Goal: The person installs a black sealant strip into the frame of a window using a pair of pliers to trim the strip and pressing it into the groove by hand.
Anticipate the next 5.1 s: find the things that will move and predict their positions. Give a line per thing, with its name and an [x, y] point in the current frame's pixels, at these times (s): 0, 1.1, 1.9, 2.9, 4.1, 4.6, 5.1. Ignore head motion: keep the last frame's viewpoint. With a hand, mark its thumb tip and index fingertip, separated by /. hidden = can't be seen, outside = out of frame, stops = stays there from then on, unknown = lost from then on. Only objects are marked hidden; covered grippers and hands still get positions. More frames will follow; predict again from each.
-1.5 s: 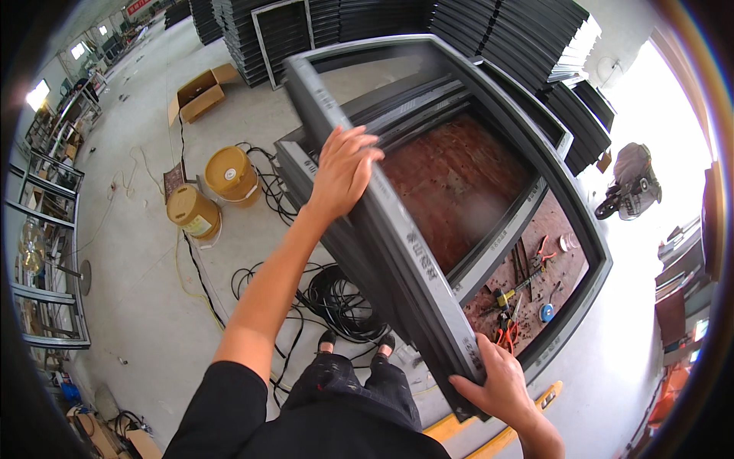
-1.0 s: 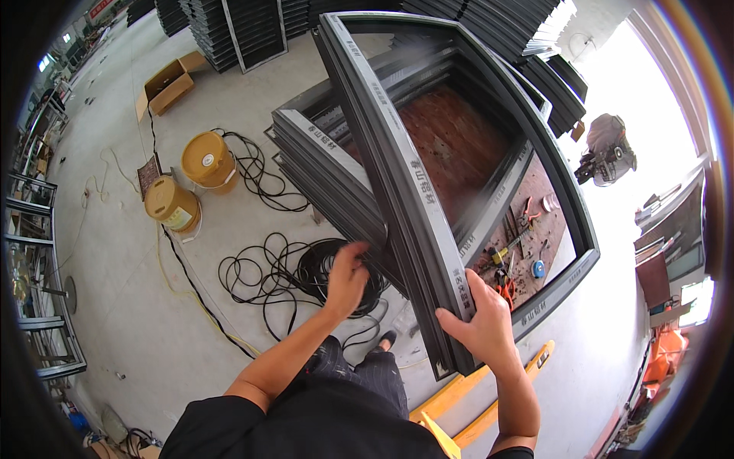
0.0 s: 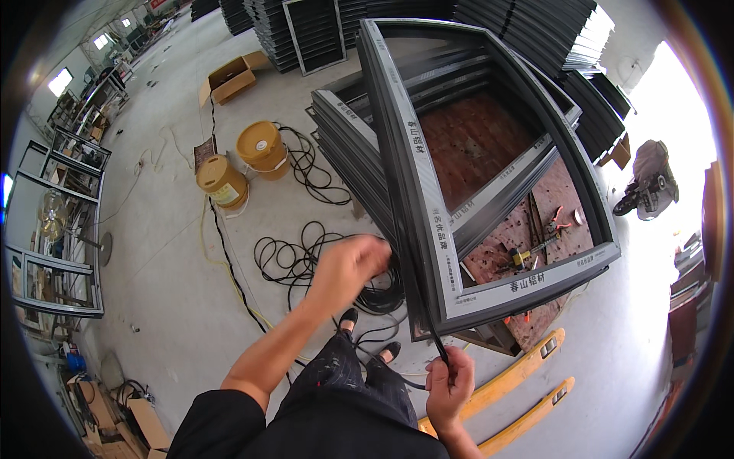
black rubber sealant strip: [436, 339] [414, 327] [411, 332] [402, 342] [410, 339] [421, 345] [420, 344]
orange-handled cutting pliers: [516, 318] [516, 318] [516, 318] hidden [484, 367] [462, 358] [458, 358]
left hand: [392, 254]/[386, 266] [396, 199]/[400, 213] [405, 266]/[405, 282] [402, 353]/[407, 353] [411, 348]/[411, 354] [412, 351]/[405, 352] [411, 352]/[405, 351]
right hand: [436, 364]/[449, 347] [419, 364]/[409, 365] [414, 365]/[411, 359] [454, 361]/[455, 356] [490, 381]/[473, 362] [466, 372]/[450, 350] [463, 367]/[450, 350]

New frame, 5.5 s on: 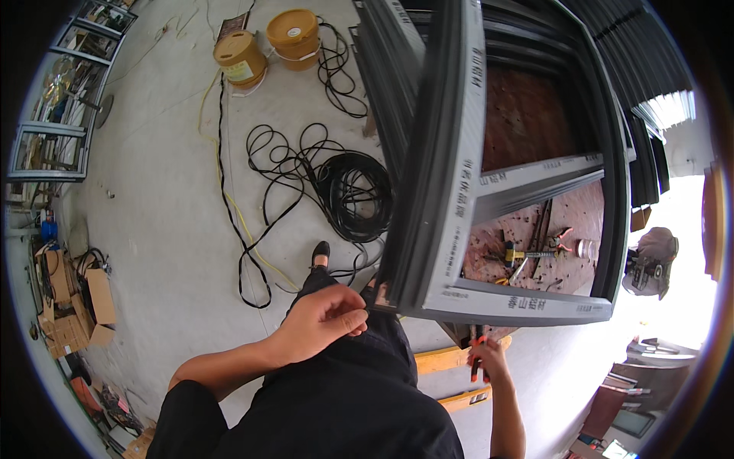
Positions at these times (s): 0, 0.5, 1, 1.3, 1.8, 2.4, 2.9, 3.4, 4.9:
dark aluminium window frame: [528, 155] [528, 155] [528, 155] [528, 155] [528, 155] [528, 155] [528, 155] [530, 158] [571, 204]
black rubber sealant strip: [370, 299] [369, 320] [366, 321] [373, 323] [392, 313] [399, 314] [403, 315] [414, 321] [474, 357]
orange-handled cutting pliers: [476, 351] hidden hidden hidden hidden hidden hidden hidden [554, 337]
left hand: [361, 313]/[362, 312] [366, 307]/[375, 314] [375, 294]/[376, 302] [374, 294]/[376, 303] [382, 309]/[386, 316] [383, 303]/[384, 314] [388, 305]/[387, 317] [393, 305]/[399, 309] [462, 361]/[477, 353]
right hand: [474, 347]/[473, 344] [387, 357]/[395, 331] [364, 356]/[360, 350] [380, 360]/[380, 347] [421, 322]/[422, 308] [418, 319]/[423, 306] [418, 318]/[423, 306] [427, 335]/[434, 320] [474, 357]/[489, 355]

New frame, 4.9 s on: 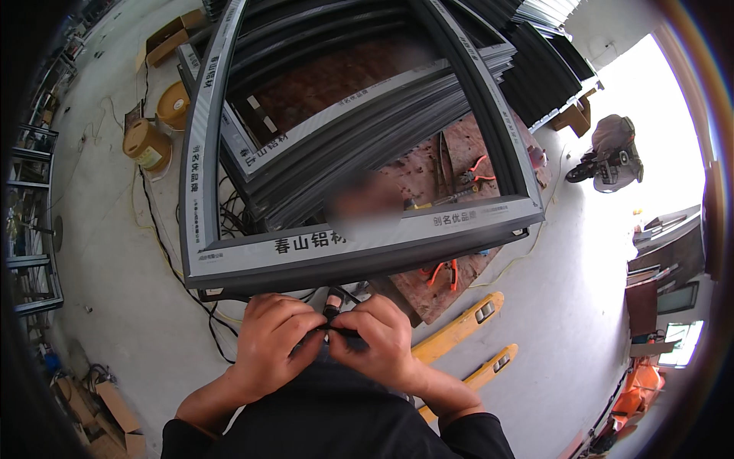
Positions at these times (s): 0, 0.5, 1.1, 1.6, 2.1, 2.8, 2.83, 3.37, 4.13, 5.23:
dark aluminium window frame: [350, 120] [350, 120] [350, 120] [350, 120] [350, 120] [350, 120] [350, 120] [350, 120] [350, 120] [323, 127]
black rubber sealant strip: [327, 327] [326, 319] [319, 318] [316, 318] [318, 318] [315, 307] [314, 308] [305, 292] [294, 288] [285, 293]
orange-handled cutting pliers: [443, 273] [438, 270] [440, 294] [340, 330] [344, 326] [421, 294] [424, 293] [456, 278] stops
left hand: [319, 335]/[321, 321] [317, 334]/[322, 327] [314, 328]/[312, 318] [313, 325]/[308, 316] [315, 328]/[308, 320] [295, 310]/[310, 296] [292, 308]/[306, 293] [282, 301]/[291, 284] [278, 304]/[284, 286] [260, 305]/[262, 291]
right hand: [337, 329]/[341, 320] [438, 278]/[448, 273] [433, 296]/[435, 287] [329, 354]/[332, 343] [342, 339]/[344, 320] [464, 252]/[471, 246] [462, 252]/[470, 246] [372, 297]/[372, 293] [302, 287]/[292, 298] [311, 285]/[304, 286]

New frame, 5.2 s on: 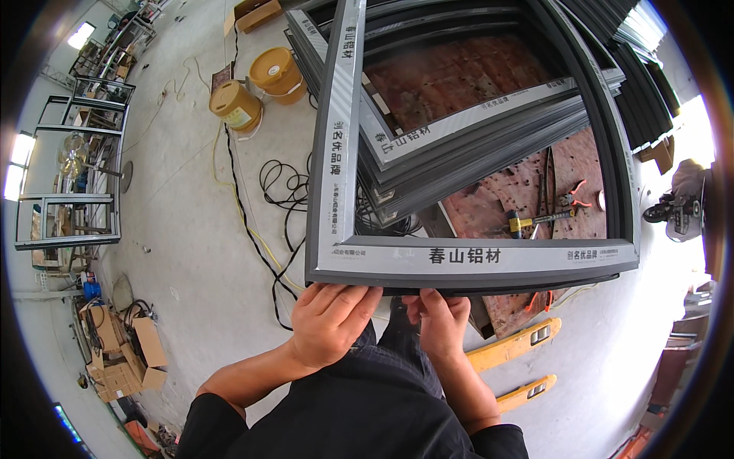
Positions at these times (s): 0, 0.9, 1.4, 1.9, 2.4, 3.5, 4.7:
dark aluminium window frame: [470, 129] [465, 124] [468, 123] [462, 125] [468, 125] [497, 148] [534, 196]
black rubber sealant strip: [396, 291] [360, 289] [355, 296] [351, 297] [370, 294] [433, 374] [448, 410]
left hand: [368, 300]/[375, 287] [336, 302]/[346, 294] [266, 249]/[264, 239] [269, 214]/[270, 207] [276, 221]/[279, 217] [388, 314]/[398, 324] [317, 147]/[379, 173]
right hand: [423, 287]/[414, 287] [374, 288]/[370, 288] [360, 290]/[354, 288] [345, 286]/[342, 283] [398, 291]/[401, 281] [460, 359]/[459, 351] [407, 325]/[453, 322]

